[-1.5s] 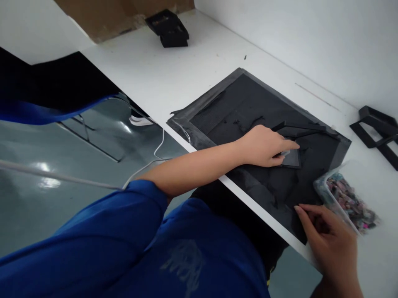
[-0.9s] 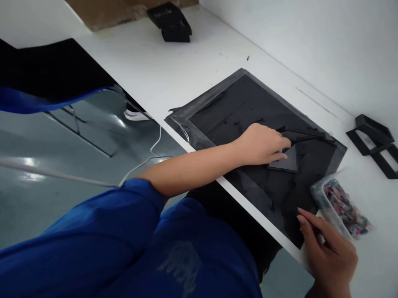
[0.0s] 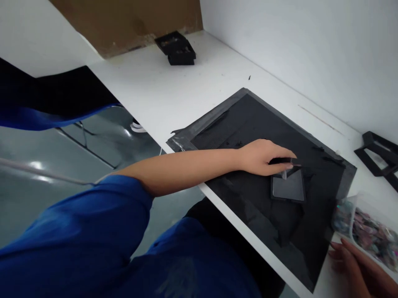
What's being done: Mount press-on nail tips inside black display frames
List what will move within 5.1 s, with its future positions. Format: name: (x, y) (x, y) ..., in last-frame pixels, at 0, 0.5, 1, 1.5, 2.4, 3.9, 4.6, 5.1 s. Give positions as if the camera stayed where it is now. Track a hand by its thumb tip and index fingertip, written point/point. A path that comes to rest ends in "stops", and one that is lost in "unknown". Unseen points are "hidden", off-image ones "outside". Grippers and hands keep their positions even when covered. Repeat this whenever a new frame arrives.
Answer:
black hinged display frame: (289, 179) (288, 193) (288, 195) (286, 197) (284, 196) stops
pale press-on nail tip: hidden (311, 201) hidden hidden hidden (291, 190) hidden hidden
left hand: (293, 171)/(296, 166) (300, 192)/(288, 180) (299, 190)/(286, 185) (302, 193)/(287, 185) (299, 189)/(288, 181) (300, 187)/(286, 179) (300, 189)/(285, 179) (299, 186)/(286, 178)

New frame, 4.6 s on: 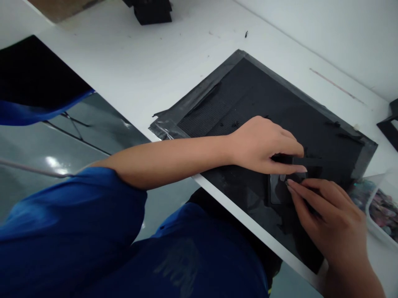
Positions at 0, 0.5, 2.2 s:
black hinged display frame: (289, 180) (287, 180) (292, 167)
clear plastic box of nail tips: (381, 207) (381, 207) outside
left hand: (311, 176)/(291, 162) (309, 172)/(292, 162) (391, 275)/(352, 232)
right hand: (294, 192)/(291, 186) (297, 188)/(293, 176) unknown

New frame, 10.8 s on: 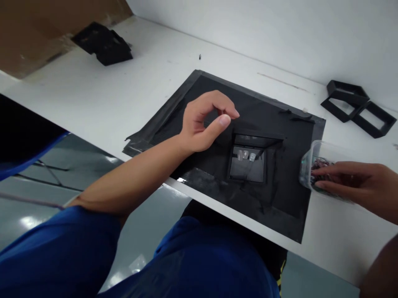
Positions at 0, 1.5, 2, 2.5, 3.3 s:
left hand: (226, 119)/(237, 120) (222, 120)/(236, 129) (221, 119)/(237, 132) (221, 118)/(236, 130) (220, 118)/(234, 129)
right hand: (321, 188)/(319, 174) (351, 155)/(353, 174) (333, 163)/(337, 176) (315, 180)/(319, 175) (317, 178)/(314, 171)

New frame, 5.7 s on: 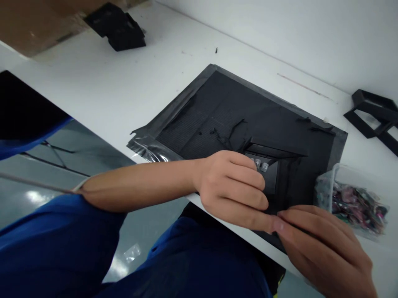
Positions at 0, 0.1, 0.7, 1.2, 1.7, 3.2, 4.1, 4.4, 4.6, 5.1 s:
gray-purple press-on nail tip: (278, 222) (278, 218) (278, 198) (283, 193) (279, 174) hidden hidden hidden hidden hidden
left hand: (272, 230)/(259, 222) (273, 224)/(257, 219) (273, 205)/(268, 205) (274, 206)/(275, 203) (269, 179)/(269, 178) (269, 177)/(273, 174) (267, 177)/(270, 177) (268, 177)/(271, 176) (268, 176)/(272, 177) (267, 180)/(271, 178)
right hand: (281, 229)/(279, 223) (282, 225)/(280, 218) (276, 206)/(269, 193) (278, 199)/(281, 179) (282, 184)/(281, 158) (261, 185)/(261, 170) (272, 183)/(270, 178) (275, 178)/(273, 173) (273, 175)/(275, 172) (275, 183)/(273, 184)

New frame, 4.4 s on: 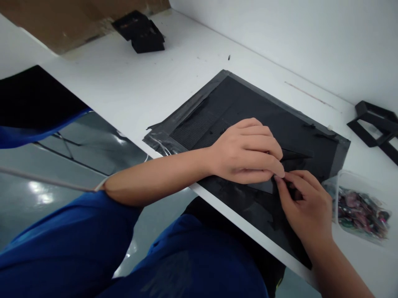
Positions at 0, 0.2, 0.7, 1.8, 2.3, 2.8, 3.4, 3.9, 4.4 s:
left hand: (277, 174)/(279, 174) (277, 173)/(281, 174) (276, 177)/(280, 175) (275, 169)/(280, 173) (275, 189)/(275, 187) (276, 196)/(273, 196) (271, 200)/(268, 198) (273, 198)/(273, 197) (274, 200)/(282, 195)
right hand: (280, 179)/(278, 174) (279, 175)/(280, 173) (280, 182)/(278, 184) (275, 174)/(278, 169) (279, 179)/(276, 175) (358, 204)/(358, 193) (339, 198)/(336, 196) (397, 212)/(383, 214) unknown

